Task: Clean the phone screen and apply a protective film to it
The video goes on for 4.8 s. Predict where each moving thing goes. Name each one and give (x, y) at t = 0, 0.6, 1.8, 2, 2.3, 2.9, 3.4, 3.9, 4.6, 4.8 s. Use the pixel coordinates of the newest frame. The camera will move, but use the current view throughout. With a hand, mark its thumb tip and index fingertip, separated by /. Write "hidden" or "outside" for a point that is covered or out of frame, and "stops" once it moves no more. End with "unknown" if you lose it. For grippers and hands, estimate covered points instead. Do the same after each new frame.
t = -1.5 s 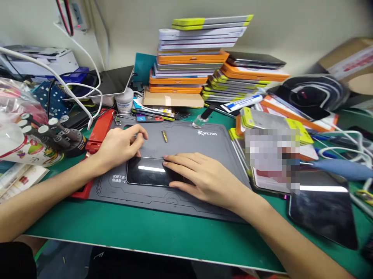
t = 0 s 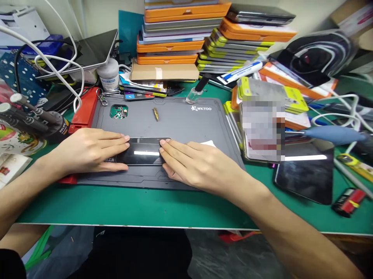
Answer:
left hand: (128, 168)/(128, 153) (128, 166)/(129, 152) (124, 165)/(128, 147) (123, 164)/(129, 149) (124, 164)/(129, 148) (123, 162)/(130, 146) (121, 162)/(128, 146) (123, 162)/(126, 146) (123, 162)/(131, 141) (124, 163)/(131, 144)
right hand: (166, 159)/(160, 154) (166, 158)/(158, 155) (166, 156)/(161, 152) (167, 156)/(161, 151) (166, 158)/(160, 153) (163, 164)/(157, 135) (162, 162)/(158, 138) stops

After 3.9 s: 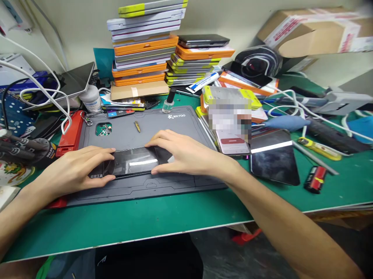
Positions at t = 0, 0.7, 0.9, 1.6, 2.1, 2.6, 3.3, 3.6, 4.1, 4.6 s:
right hand: (149, 174)/(143, 151) (149, 174)/(145, 150) (149, 175)/(145, 151) (149, 176)/(145, 150) (149, 176)/(146, 150) (149, 176)/(145, 149) (153, 175)/(144, 151) (152, 177)/(144, 151) (150, 177)/(145, 153) (167, 158)/(172, 147)

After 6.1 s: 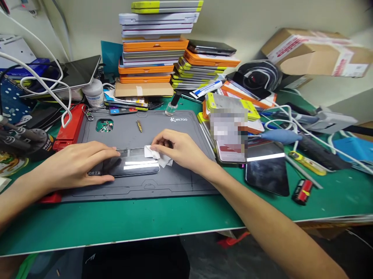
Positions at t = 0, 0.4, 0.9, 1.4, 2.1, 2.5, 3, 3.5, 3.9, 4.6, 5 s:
small white wipe: (158, 156) (158, 156) (160, 161) (158, 160) (139, 159) (123, 162) (135, 163) (111, 165) (144, 161) (100, 166) (149, 164)
left hand: (111, 177)/(118, 157) (111, 178)/(119, 157) (111, 178)/(119, 156) (105, 153)/(115, 145) (94, 148)/(104, 149) (96, 149)/(104, 151) (97, 150)/(103, 152) (95, 147)/(102, 150) (95, 148)/(100, 151) (93, 144)/(97, 146) (95, 146)/(99, 148)
right hand: (152, 147)/(154, 150) (150, 147)/(154, 148) (153, 152)/(155, 151) (149, 151)/(153, 149) (134, 150)/(138, 148) (118, 155)/(125, 151) (127, 154)/(135, 152) (105, 157)/(113, 153) (139, 151)/(147, 151) (98, 159)/(105, 151) (142, 156)/(144, 147)

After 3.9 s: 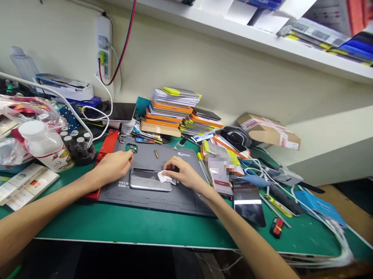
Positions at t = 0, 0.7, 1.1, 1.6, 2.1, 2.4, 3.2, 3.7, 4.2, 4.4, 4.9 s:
small white wipe: (166, 177) (131, 174) (168, 181) (139, 181) (167, 183) (158, 185) (154, 191) (156, 191) (159, 178) (168, 180) (170, 190)
right hand: (160, 170)/(164, 172) (126, 170)/(132, 165) (161, 175)/(162, 168) (133, 176)/(135, 166) (159, 178)/(159, 167) (150, 179)/(150, 167) (145, 186)/(143, 167) (148, 186)/(148, 163) (152, 174)/(152, 157) (164, 174)/(162, 158) (163, 185)/(159, 166)

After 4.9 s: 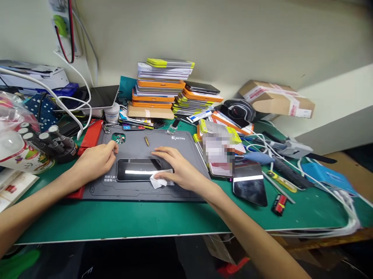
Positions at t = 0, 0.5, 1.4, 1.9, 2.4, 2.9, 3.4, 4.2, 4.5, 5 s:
black smartphone: (140, 170) (140, 170) (140, 170) (141, 171) (144, 164) (144, 163) (141, 161) (139, 163) stops
clear glass screen protector: (140, 170) (140, 170) (140, 170) (141, 171) (144, 164) (144, 163) (141, 161) (139, 163) stops
small white wipe: (160, 181) (162, 183) (178, 159) stops
left hand: (112, 153)/(114, 153) (112, 156)/(116, 156) (115, 154)/(117, 157) (128, 185)/(126, 164) (127, 177)/(124, 152) (127, 167)/(126, 153) (129, 158)/(121, 155) (124, 157)/(122, 155) (120, 155)/(127, 154) (124, 172)/(129, 162)
right hand: (152, 176)/(148, 156) (156, 176)/(153, 156) (163, 150)/(158, 151) (149, 184)/(145, 161) (148, 176)/(145, 153) (147, 176)/(145, 151) (156, 169)/(146, 147) (149, 171)/(144, 150) (147, 173)/(145, 155) (152, 171)/(149, 170)

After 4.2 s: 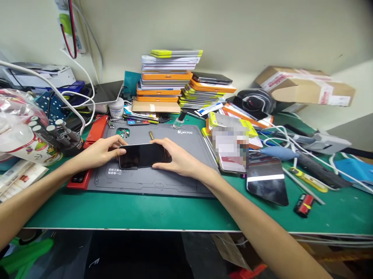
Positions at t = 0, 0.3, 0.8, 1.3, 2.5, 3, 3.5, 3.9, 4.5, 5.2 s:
left hand: (127, 150)/(126, 149) (123, 148)/(130, 147) (127, 165)/(132, 156) (120, 164)/(134, 157) (121, 165)/(131, 155) (121, 165)/(131, 153) (123, 165)/(130, 152) (123, 164)/(129, 154) (122, 164)/(129, 155) (121, 163)/(126, 158)
right hand: (153, 164)/(148, 144) (151, 167)/(148, 149) (155, 164)/(152, 163) (154, 164)/(149, 168) stops

